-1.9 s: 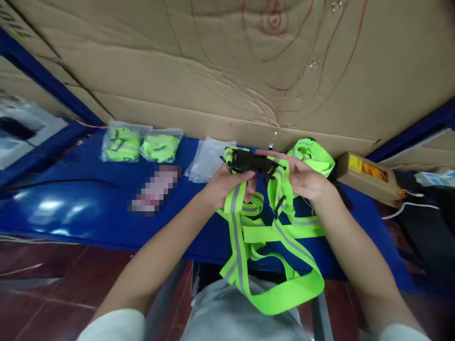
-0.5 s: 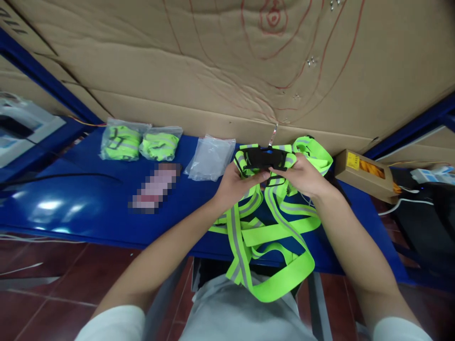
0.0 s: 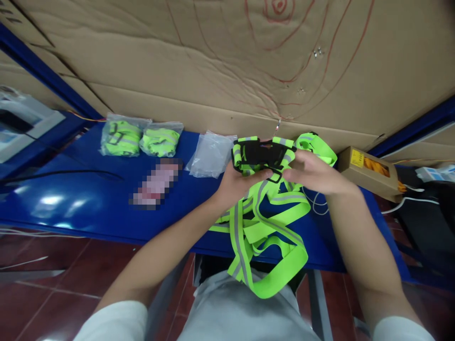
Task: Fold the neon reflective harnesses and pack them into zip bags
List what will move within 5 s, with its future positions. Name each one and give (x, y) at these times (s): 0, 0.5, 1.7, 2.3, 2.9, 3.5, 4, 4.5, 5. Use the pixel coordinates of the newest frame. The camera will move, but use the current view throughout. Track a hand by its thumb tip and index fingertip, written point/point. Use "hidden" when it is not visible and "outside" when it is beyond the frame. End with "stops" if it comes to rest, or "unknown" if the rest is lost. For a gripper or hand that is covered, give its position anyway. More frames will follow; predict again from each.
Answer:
neon reflective harness: (266, 208) (271, 211) (263, 213) (254, 197) (255, 189) (233, 168) (270, 216) (262, 198) (264, 202)
left hand: (275, 172)/(267, 156) (281, 188)/(275, 166) (265, 168)/(273, 173) (258, 156)/(261, 146) (261, 161)/(263, 154) (223, 129)/(230, 128) (286, 190)/(282, 177) (280, 180)/(284, 173) (283, 183)/(281, 174)
right hand: (278, 173)/(262, 154) (270, 178)/(270, 165) (278, 173)/(256, 163) (259, 180)/(254, 170) (250, 189)/(242, 191) (265, 266)/(249, 245) (292, 190)/(293, 150) unknown

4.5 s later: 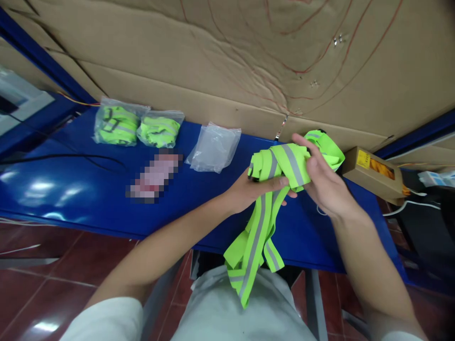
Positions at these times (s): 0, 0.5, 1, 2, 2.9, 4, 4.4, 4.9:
neon reflective harness: (270, 197) (270, 201) (282, 211) (283, 203) (288, 197) (303, 185) (317, 178) (330, 174)
left hand: (291, 179)/(293, 172) (293, 182)/(289, 173) (288, 186)/(303, 186) (287, 187)/(296, 183) (294, 199)/(296, 185) (286, 196)/(286, 191) (296, 213)/(298, 198) (284, 217)/(300, 182)

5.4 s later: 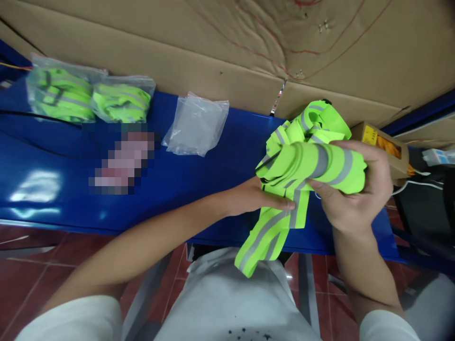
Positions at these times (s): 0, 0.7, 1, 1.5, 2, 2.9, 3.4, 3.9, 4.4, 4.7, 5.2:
neon reflective harness: (302, 178) (275, 182) (277, 191) (279, 191) (290, 176) (272, 160) (277, 173) (276, 174) (282, 166) (296, 155) (297, 152)
clear zip bag: (197, 125) (197, 125) (197, 125) (197, 125) (197, 125) (197, 125) (197, 125) (197, 125) (197, 125) (217, 124) (233, 145)
clear zip bag: hidden hidden hidden hidden hidden hidden hidden hidden hidden (218, 126) (220, 138)
clear zip bag: hidden hidden hidden hidden hidden hidden hidden hidden hidden (194, 119) (194, 128)
left hand: (301, 212)/(303, 192) (278, 173)/(291, 171) (280, 205)/(288, 182) (274, 199)/(283, 178) (296, 201)/(297, 199) (283, 183)/(278, 141) (286, 187)/(278, 154) (281, 168)/(269, 145) (254, 137)/(245, 103) (225, 152)/(223, 112) (259, 177)/(258, 118)

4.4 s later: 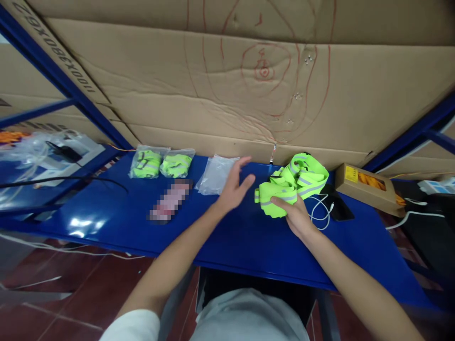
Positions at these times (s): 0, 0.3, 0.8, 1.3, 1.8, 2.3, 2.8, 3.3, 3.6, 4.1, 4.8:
neon reflective harness: (276, 198) (286, 190) (287, 188) (290, 189) (284, 201) (278, 206) (273, 211) (269, 215) (271, 220) (277, 231) (285, 227)
clear zip bag: (217, 175) (232, 173) (242, 186) (250, 191) (252, 202) (245, 208) (242, 210) (238, 210) (238, 210) (245, 235) (252, 243)
left hand: (254, 180)/(248, 161) (237, 191)/(236, 165) (262, 209)/(258, 168) (271, 214)/(268, 166) (268, 224)/(271, 177) (266, 231)/(272, 191) (268, 231)/(273, 189) (269, 237)/(277, 190) (268, 242)/(281, 191) (279, 231)/(290, 230) (281, 235)/(288, 213)
right hand: (272, 199)/(274, 186) (282, 190)/(286, 180) (282, 191)/(290, 178) (294, 196)/(292, 178) (294, 205)/(273, 194) (284, 211)/(271, 194) (286, 213)/(265, 200) (276, 216)/(263, 208) (273, 218)/(260, 213) (274, 229)/(267, 211) (279, 217)/(277, 207)

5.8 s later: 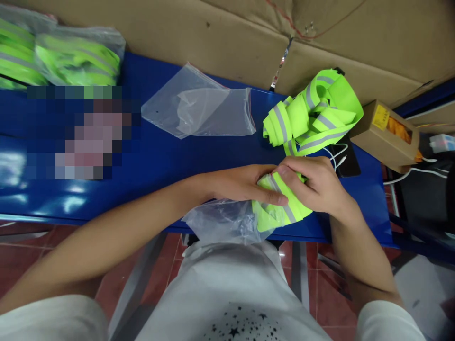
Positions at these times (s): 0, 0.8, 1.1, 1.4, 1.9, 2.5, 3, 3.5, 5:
neon reflective harness: (282, 201) (283, 170) (277, 179) (272, 201) (267, 185) (258, 193) (250, 184) (265, 173) (246, 208)
clear zip bag: (229, 221) (234, 211) (240, 213) (240, 228) (238, 209) (247, 196) (243, 183) (260, 171) (249, 196)
left hand: (293, 206)/(296, 189) (281, 185)/(280, 163) (292, 197)/(267, 179) (286, 223)/(279, 207) (291, 198)/(280, 187) (289, 169)/(284, 170) (284, 159)/(274, 160) (282, 156)/(284, 155) (277, 183)/(270, 161)
right hand: (277, 174)/(284, 185) (267, 183)/(271, 156) (283, 160)/(279, 166) (278, 182)/(281, 190) (280, 173)/(280, 164) (271, 194)/(260, 153) (269, 181)/(275, 184) (290, 161)/(278, 138) (285, 198)/(275, 181)

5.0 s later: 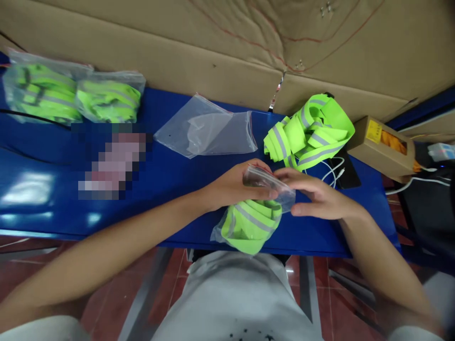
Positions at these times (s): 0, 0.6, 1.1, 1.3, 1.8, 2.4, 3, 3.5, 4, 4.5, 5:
neon reflective harness: (251, 223) (246, 219) (259, 215) (261, 205) (262, 202) (264, 209) (265, 215) (267, 218) (268, 223) (268, 226) (270, 216)
clear zip bag: (253, 211) (249, 214) (261, 210) (262, 201) (263, 198) (264, 206) (265, 212) (267, 215) (267, 219) (267, 223) (269, 213)
left hand: (278, 198)/(272, 177) (263, 183)/(275, 184) (258, 177)/(271, 185) (255, 169)/(271, 173) (251, 166)/(266, 171) (261, 183)/(273, 181) (262, 188)/(274, 186) (265, 192)/(276, 190) (267, 198)/(275, 198) (272, 200)/(274, 210) (257, 185)/(259, 187)
right hand: (287, 212)/(277, 196) (280, 222)/(272, 202) (281, 199)/(284, 200) (285, 191)/(295, 194) (291, 181)/(296, 182) (284, 187)/(288, 186) (281, 191)/(283, 191) (279, 193)/(283, 194) (280, 197)/(282, 199) (275, 198)/(276, 197) (278, 195)/(282, 195)

